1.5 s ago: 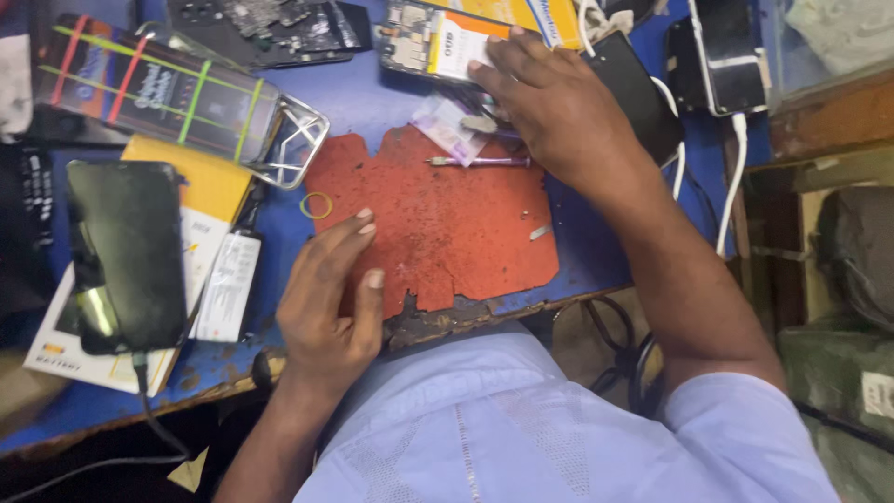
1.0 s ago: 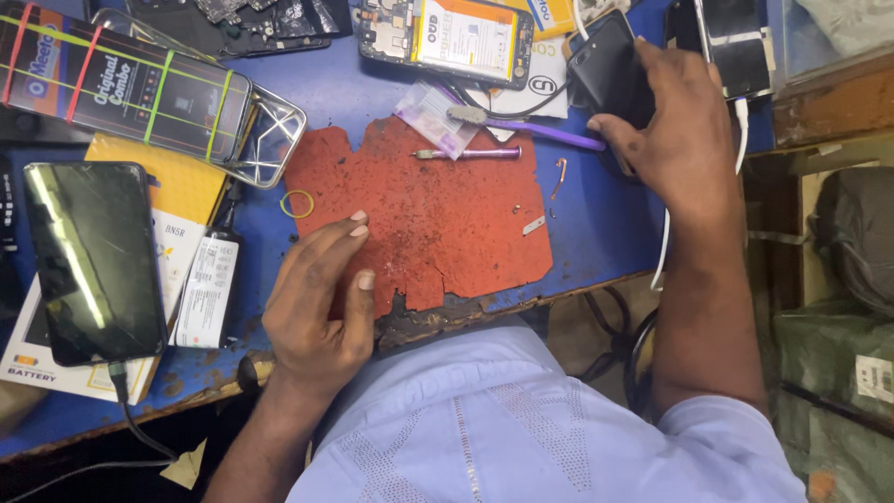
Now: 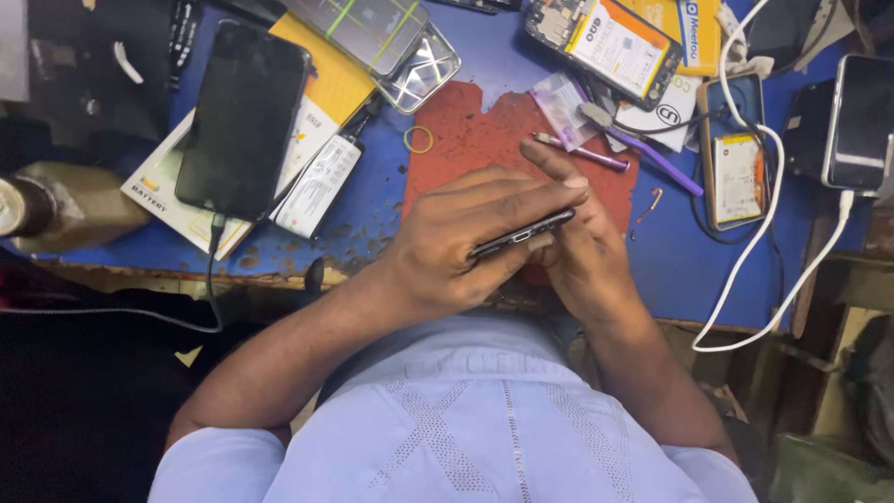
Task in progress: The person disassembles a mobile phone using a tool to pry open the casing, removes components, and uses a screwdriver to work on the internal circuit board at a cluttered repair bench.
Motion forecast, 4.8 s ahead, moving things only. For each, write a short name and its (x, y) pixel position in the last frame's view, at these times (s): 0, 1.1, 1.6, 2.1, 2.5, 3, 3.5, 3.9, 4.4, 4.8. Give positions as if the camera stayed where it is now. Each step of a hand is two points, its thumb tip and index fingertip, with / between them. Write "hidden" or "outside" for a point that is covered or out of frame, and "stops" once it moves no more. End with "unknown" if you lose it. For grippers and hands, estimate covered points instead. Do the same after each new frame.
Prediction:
black smartphone: (521, 233) (506, 222) (497, 195) (460, 255) (633, 137) (534, 182) (532, 170) (525, 181) (531, 206) (529, 202)
left hand: (537, 250)/(571, 187) (518, 232)/(545, 184) (505, 220)/(511, 135) (424, 324)/(379, 203) outside outside outside outside (124, 358)/(105, 358) (197, 493)/outside
right hand: (577, 218)/(535, 155) (529, 223)/(508, 217) (507, 238)/(548, 175) (502, 261)/(505, 215) (602, 161)/(615, 103) (537, 157)/(552, 104) (530, 147)/(544, 99) (511, 163)/(524, 120) (497, 181)/(510, 146) (508, 173)/(519, 139)

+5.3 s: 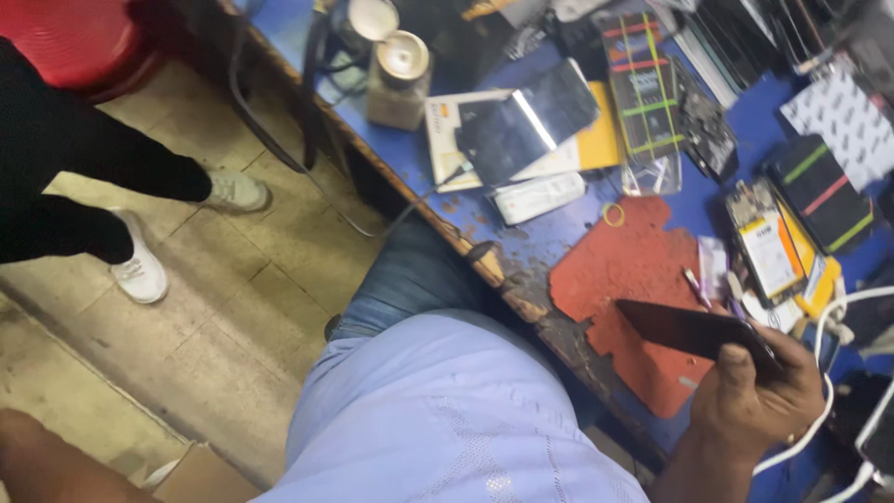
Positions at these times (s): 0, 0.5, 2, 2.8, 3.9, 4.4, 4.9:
black smartphone: (698, 335) (709, 339) (640, 356) (409, 240) (284, 294) (287, 308) (284, 313)
blue and white glue tube: hidden hidden outside outside (57, 95) (218, 78) (249, 101)
black and yellow G-21 packet: hidden hidden outside outside hidden (167, 152) (219, 183)
right hand: (740, 350)/(762, 333) (733, 339)/(764, 336) (654, 354)/(696, 348) (312, 137)/(262, 135) (84, 32)/(0, 24) (275, 121)/(157, 122) (275, 143)/(174, 134)

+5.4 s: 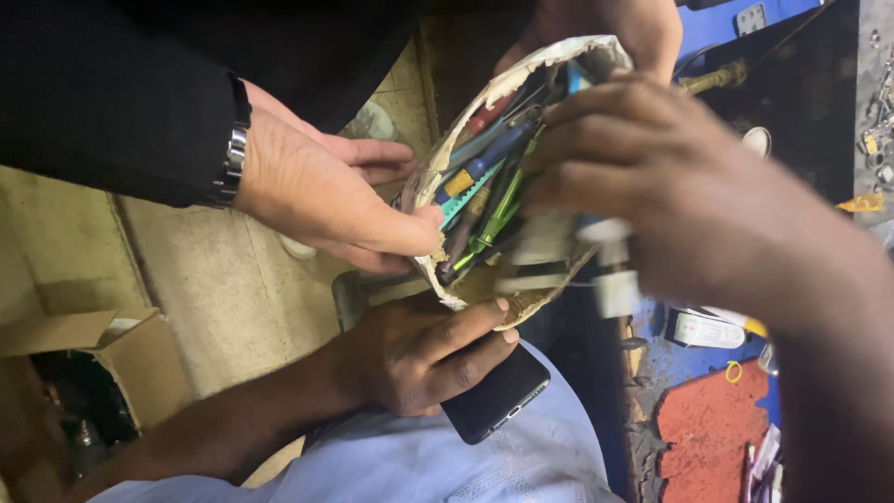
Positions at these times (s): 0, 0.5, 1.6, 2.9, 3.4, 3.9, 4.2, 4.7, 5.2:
black smartphone: (492, 387) (486, 385) (494, 381) (818, 472) outside outside outside stops
blue and white glue tube: (598, 196) (568, 109) (587, 137) hidden hidden hidden hidden hidden hidden
left hand: (483, 364)/(512, 339) (481, 370)/(505, 338) (474, 370)/(515, 338) (799, 479)/(878, 495) outside outside outside outside outside
right hand: (619, 225)/(542, 195) (458, 226)/(440, 202) (487, 244)/(464, 224) outside outside outside outside outside outside

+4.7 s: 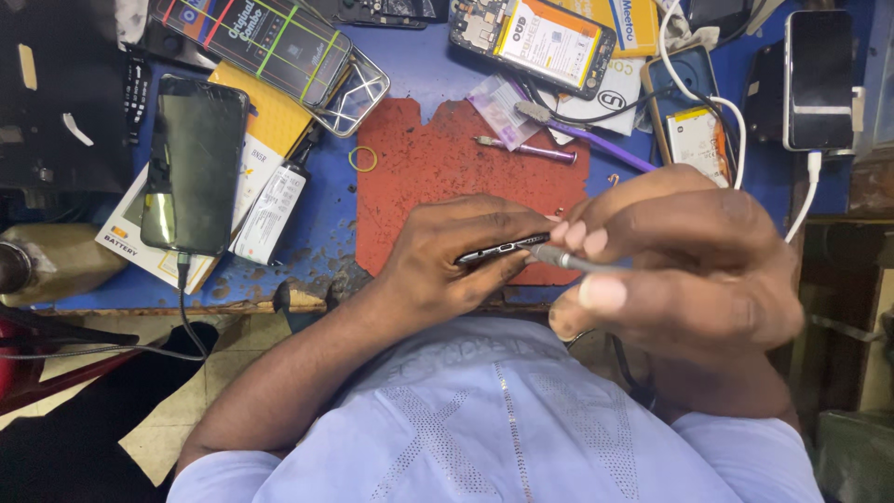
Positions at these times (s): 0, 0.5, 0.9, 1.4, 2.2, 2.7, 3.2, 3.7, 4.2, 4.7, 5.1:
black smartphone: (503, 249) (497, 250) (496, 245) (500, 243) (497, 243) (497, 241) (495, 235) (488, 242) (493, 243) (494, 228) (498, 258)
silver precision screwdriver: (580, 261) (606, 279) (550, 252) (559, 247) (553, 246) (557, 236) (579, 218) (527, 260) (520, 229) (501, 227) (501, 58)
left hand: (525, 257)/(547, 224) (525, 255)/(546, 226) (524, 252)/(546, 217) (526, 250)/(540, 214) (525, 247)/(540, 210) (527, 246)/(542, 211) (527, 242)/(537, 209) (516, 252)/(525, 224) (521, 255)/(521, 235) (516, 244)/(517, 224) (523, 268)/(535, 234)
right hand: (539, 317)/(592, 266) (572, 300)/(581, 286) (557, 304)/(578, 278) (562, 283)/(568, 264) (573, 237)/(591, 235) (584, 229)/(603, 211) (567, 218)/(578, 129) (505, 253)/(491, 206) (514, 241)/(489, 175) (504, 237)/(492, 192) (477, 44)/outside

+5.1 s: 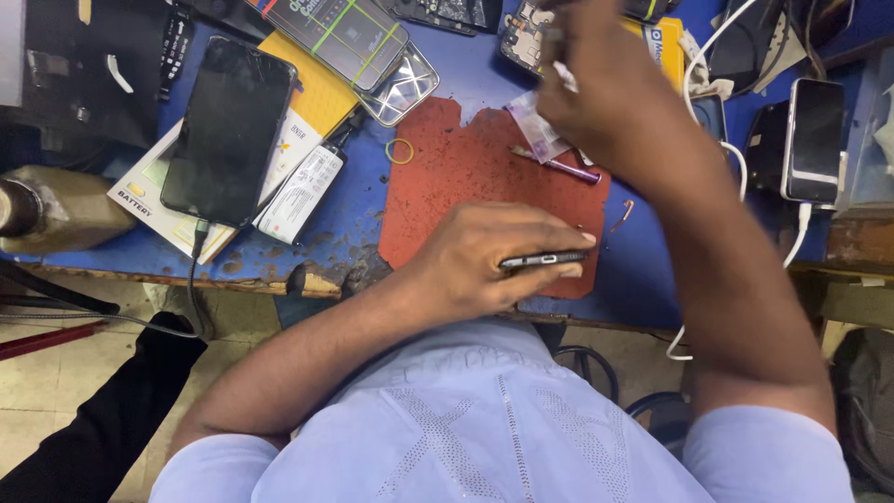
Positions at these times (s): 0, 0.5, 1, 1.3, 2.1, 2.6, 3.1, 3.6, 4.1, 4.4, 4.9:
silver precision screwdriver: (564, 74) (596, 129) (638, 200) (670, 254) (615, 288) (602, 273) (589, 258) (593, 255) (585, 253) (593, 249) (579, 260)
left hand: (568, 271)/(584, 240) (553, 276)/(571, 244) (555, 272)/(575, 237) (557, 272)/(579, 237) (554, 275)/(585, 238) (554, 274)/(579, 239) (560, 271)/(579, 233) (554, 269)/(577, 229) (558, 265)/(577, 222) (555, 264)/(580, 228) (562, 263)/(569, 234)
right hand: (544, 59)/(550, 6) (456, 44)/(441, 19) (575, 31)/(547, 22) (670, 260)/(678, 226) (586, 340)/(630, 304) (631, 333)/(627, 296) (627, 288)/(630, 268) (635, 318)/(639, 253) (593, 265)/(641, 248) (628, 250)/(662, 236) (554, 259)/(546, 181)

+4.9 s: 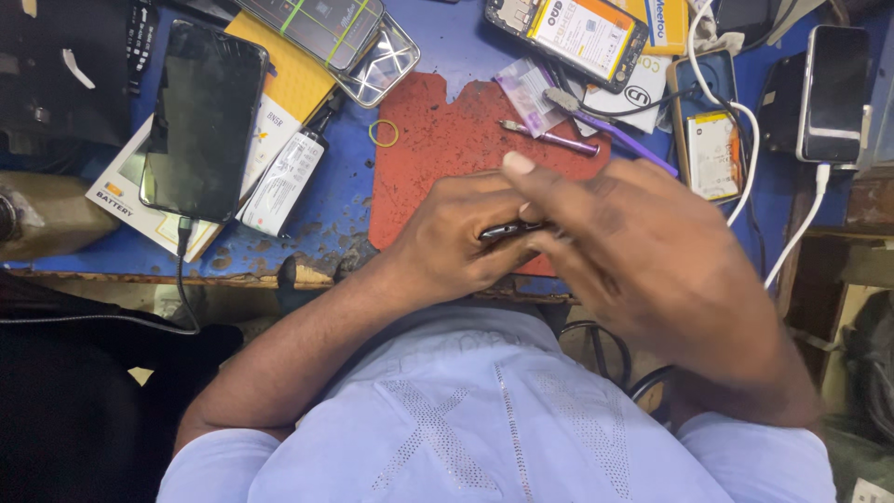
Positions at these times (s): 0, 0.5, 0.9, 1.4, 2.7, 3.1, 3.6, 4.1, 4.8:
black smartphone: (517, 229) (518, 239) (523, 229) (519, 256) (545, 190) (479, 163) (484, 155) (453, 185) (143, 185)
silver precision screwdriver: (562, 240) (550, 251) (567, 209) (435, 12) hidden (636, 159) stops
left hand: (549, 243)/(556, 211) (550, 255)/(568, 214) (545, 253)/(558, 222) (507, 266)/(543, 218) (512, 224)/(507, 192) (466, 160)/(415, 78) (455, 151)/(414, 106) (150, 231)/(91, 187) outside
right hand: (537, 239)/(521, 154) (533, 267)/(523, 208) (560, 215)/(551, 172) (445, 24)/outside (558, 201)/(574, 160) (548, 207)/(576, 190) (530, 202)/(540, 167) (448, 236)/(441, 154) (171, 228)/(66, 122)

